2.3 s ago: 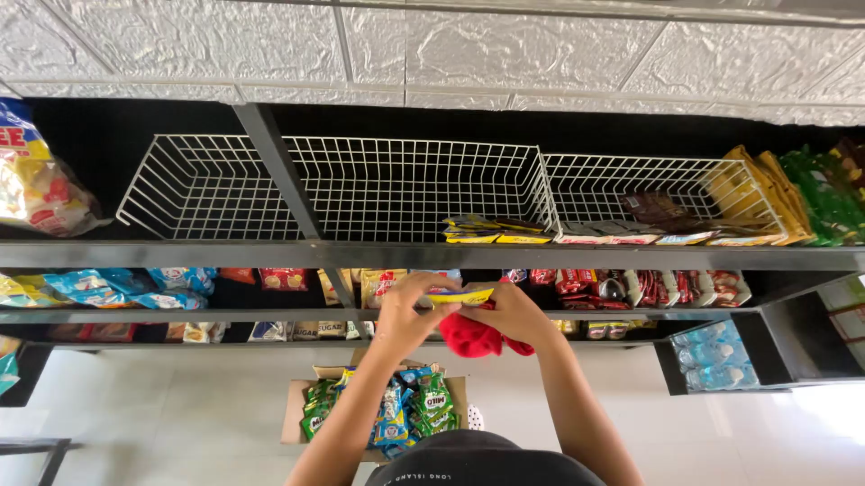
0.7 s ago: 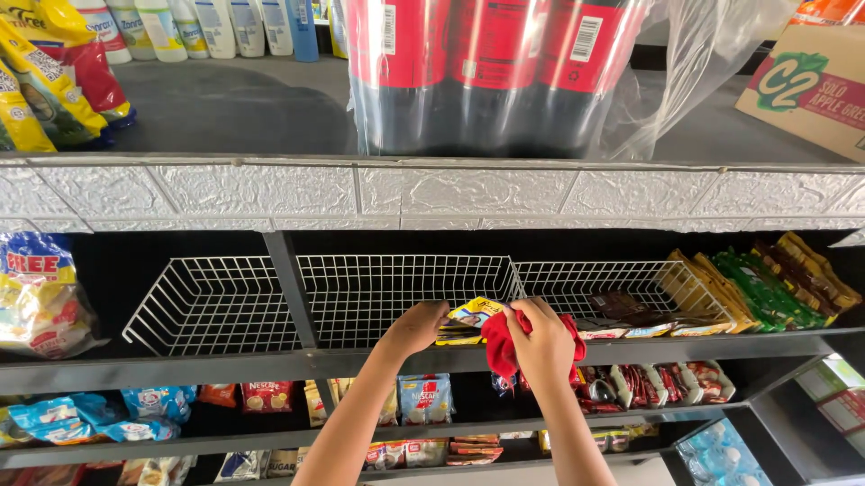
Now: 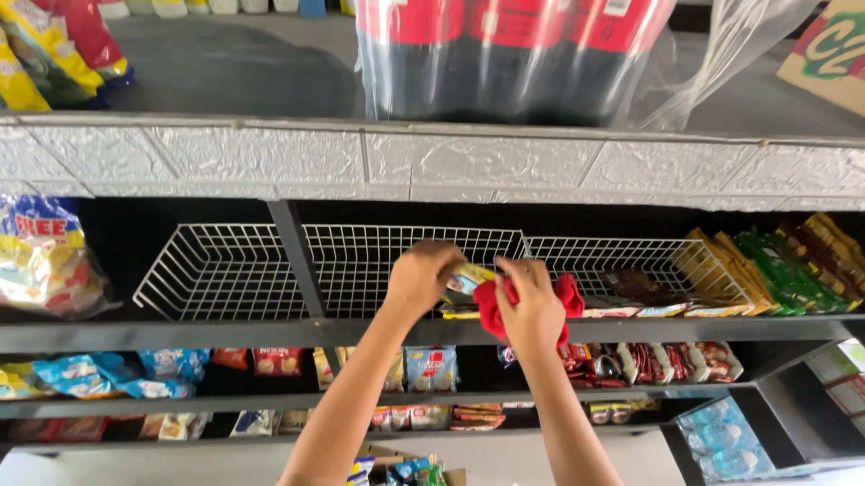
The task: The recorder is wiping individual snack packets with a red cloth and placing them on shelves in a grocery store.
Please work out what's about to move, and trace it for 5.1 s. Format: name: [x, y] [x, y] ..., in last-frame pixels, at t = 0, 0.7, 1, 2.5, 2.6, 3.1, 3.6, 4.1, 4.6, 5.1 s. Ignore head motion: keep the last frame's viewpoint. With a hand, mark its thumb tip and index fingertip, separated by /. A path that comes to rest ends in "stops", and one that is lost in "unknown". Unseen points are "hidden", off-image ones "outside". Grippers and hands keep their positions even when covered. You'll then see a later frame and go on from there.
red cloth: [497, 308] [471, 340] [465, 329] [438, 480] outside outside [398, 458] outside [463, 475] outside
yellow Birch Tree packet: hidden hidden hidden outside outside outside [386, 473] [418, 448] [448, 453] outside
left hand: [463, 264]/[459, 264] [459, 283]/[460, 274] [464, 281]/[470, 276] outside outside outside [360, 443]/[403, 446] [395, 438]/[432, 433] [460, 432]/[449, 427] outside
right hand: [498, 279]/[498, 264] [468, 317]/[475, 294] [463, 304]/[470, 291] [463, 456]/[456, 461] [460, 461]/[453, 467] [468, 455]/[465, 462] [420, 449]/[416, 450] [404, 485]/[417, 479] [459, 479]/[456, 446] outside

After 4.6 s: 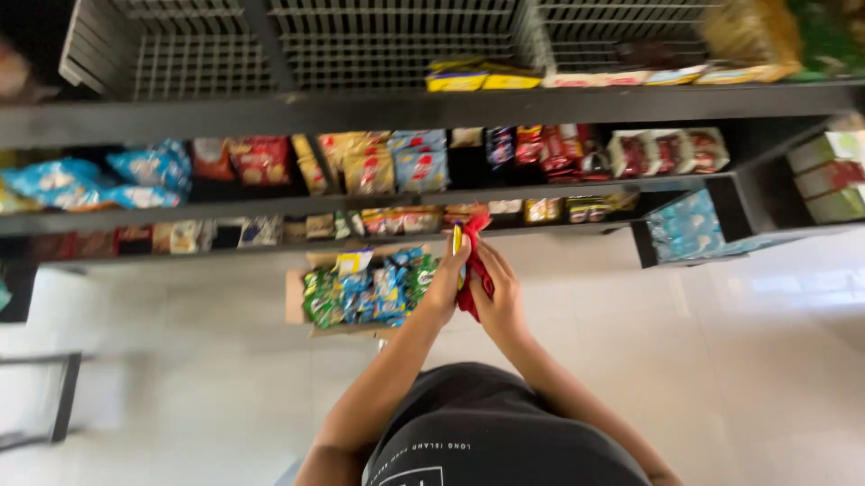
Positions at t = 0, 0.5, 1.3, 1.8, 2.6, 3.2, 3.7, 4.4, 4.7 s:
red cloth: [476, 270] [601, 300] [621, 335] [570, 309] [463, 258] [410, 224] [444, 162] [519, 55] [500, 9]
yellow Birch Tree packet: [458, 251] [566, 325] [573, 354] [562, 338] [439, 236] [393, 198] [398, 149] [427, 21] [453, 0]
left hand: [474, 229]/[457, 227] [573, 295]/[565, 296] [581, 358]/[571, 330] [598, 363]/[564, 326] [425, 219]/[420, 221] [392, 180]/[376, 165] [397, 120]/[380, 105] [418, 10]/outside outside
right hand: [471, 273]/[468, 244] [612, 299]/[610, 281] [653, 299]/[633, 290] [575, 295]/[563, 299] [438, 259]/[444, 231] [383, 229]/[395, 205] [414, 163]/[425, 149] [491, 43]/[500, 23] [490, 7]/outside

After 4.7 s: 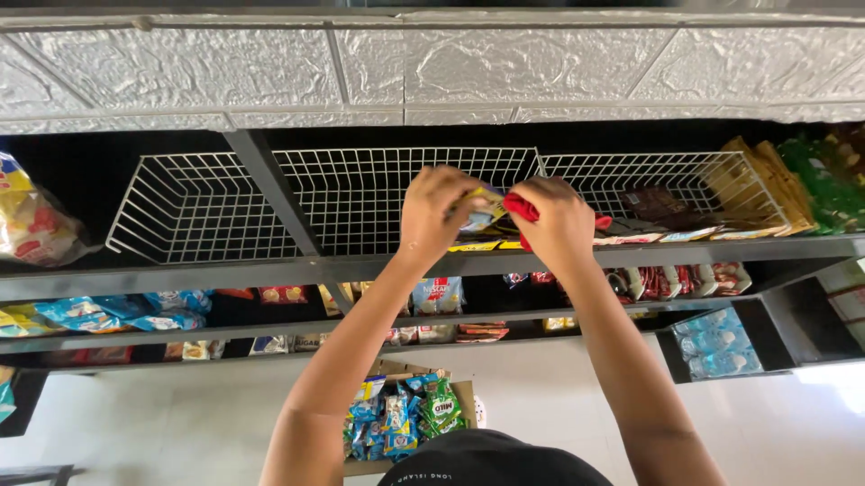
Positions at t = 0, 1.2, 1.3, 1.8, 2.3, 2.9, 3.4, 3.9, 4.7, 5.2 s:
red cloth: [523, 211] [559, 152] [561, 154] [544, 167] [511, 192] [454, 371] [458, 420] [442, 424] [429, 380] [416, 407]
yellow Birch Tree packet: [482, 207] [475, 179] [473, 178] [474, 185] hidden hidden hidden hidden hidden hidden
yellow Birch Tree packet: [369, 389] [369, 389] [369, 389] [369, 389] [369, 389] [369, 389] [369, 389] [365, 391] [359, 395] [385, 406]
left hand: [477, 192]/[476, 186] [448, 191]/[466, 172] [444, 190]/[460, 168] [452, 197]/[469, 172] [442, 215]/[460, 187] [377, 412]/[376, 395] [389, 434]/[380, 419] [381, 393]/[379, 391] [363, 400]/[365, 400] [368, 400]/[369, 397]
right hand: [515, 208]/[514, 198] [499, 178]/[493, 169] [494, 175]/[490, 166] [487, 179]/[488, 167] [495, 196]/[493, 175] [443, 359]/[446, 355] [450, 392]/[459, 395] [433, 398]/[443, 400] [421, 354]/[427, 357] [383, 400]/[391, 390]

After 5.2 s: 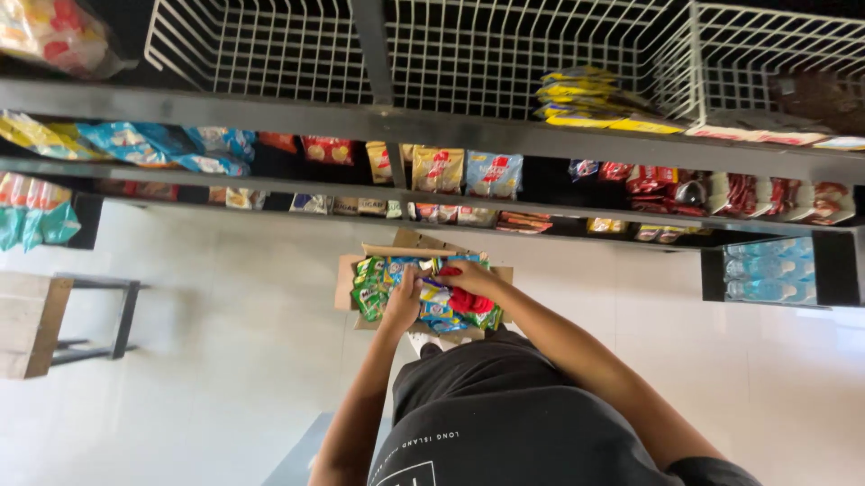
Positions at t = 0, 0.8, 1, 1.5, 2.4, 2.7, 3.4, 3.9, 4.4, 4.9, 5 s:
red cloth: [466, 296] [477, 316] [460, 276] [530, 250] [653, 214] [599, 222] [584, 254] [564, 289] [685, 297] [740, 252] [740, 258]
yellow Birch Tree packet: [432, 289] [386, 317] [435, 281] [502, 244] [541, 239] [556, 238] [524, 258] [496, 232] [685, 243] [813, 286] [788, 290]
left hand: [418, 281]/[419, 279] [360, 282]/[379, 288] [408, 251]/[443, 258] [504, 202]/[518, 218] [583, 215]/[595, 211] [558, 204]/[559, 207] [505, 241]/[516, 237] [483, 209]/[488, 194] [685, 197]/[663, 145] [853, 249]/[834, 157] [824, 244]/[816, 168]
right hand: [434, 284]/[440, 273] [445, 301]/[455, 294] [448, 247]/[464, 237] [520, 229]/[526, 208] [623, 228]/[638, 210] [587, 195]/[598, 179] [559, 274]/[569, 202] [561, 314]/[557, 282] [668, 310]/[680, 287] [724, 271]/[734, 251] [724, 273]/[735, 258]

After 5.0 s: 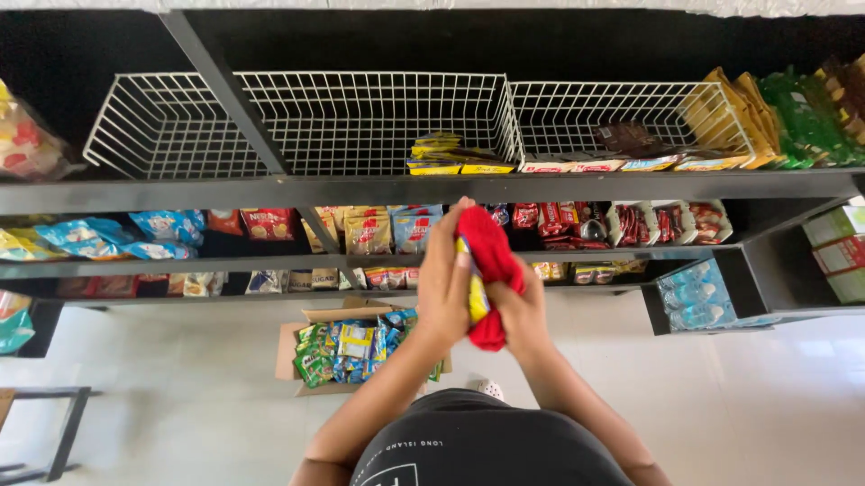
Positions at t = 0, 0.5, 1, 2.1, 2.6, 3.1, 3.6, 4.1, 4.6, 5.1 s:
red cloth: [488, 274] [493, 289] [513, 313] [505, 270] [487, 188] [549, 91] [538, 109] [529, 118] [551, 118] [408, 259]
yellow Birch Tree packet: [472, 283] [474, 306] [507, 271] [401, 217] [393, 76] [440, 91] [442, 113] [440, 125] hidden hidden
left hand: [463, 247]/[464, 203] [464, 229]/[490, 216] [495, 221]/[526, 217] [391, 210]/[383, 209] [370, 77]/[370, 84] [425, 82]/[425, 87] [438, 107]/[431, 106] [451, 117]/[445, 109] [437, 118]/[440, 112] [361, 289]/[356, 279]
right hand: [484, 287]/[482, 274] [487, 313]/[520, 259] [478, 333]/[502, 306] [474, 264]/[478, 262] [459, 161]/[452, 130] [480, 95]/[471, 89] [458, 111]/[454, 109] [452, 124]/[445, 116] [471, 114]/[467, 98] [405, 236]/[398, 238]

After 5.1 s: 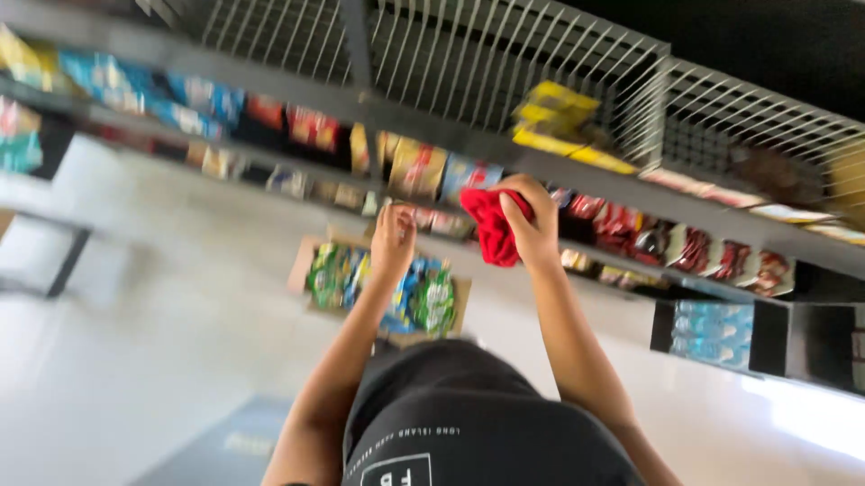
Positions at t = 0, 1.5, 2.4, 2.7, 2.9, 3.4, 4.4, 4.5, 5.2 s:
red cloth: [495, 223] [447, 312] [418, 281] [439, 287] [479, 260] [496, 306] [534, 274] [535, 275] [638, 290]
yellow Birch Tree packet: hidden [394, 288] [412, 238] [439, 237] [462, 262] [457, 228] [475, 233] [491, 237] [551, 277]
left hand: [413, 226]/[411, 214] [388, 283]/[385, 269] [392, 211]/[429, 205] [422, 204]/[447, 187] [469, 214]/[486, 208] [438, 182]/[499, 204] [483, 220]/[482, 220] [497, 224]/[499, 225] [540, 248]/[545, 253]
right hand: [502, 195]/[491, 194] [452, 291]/[459, 284] [402, 251]/[399, 253] [433, 252]/[432, 254] [481, 222]/[472, 227] [497, 286]/[488, 274] [533, 249]/[540, 249] [547, 252]/[548, 251] [676, 271]/[673, 260]

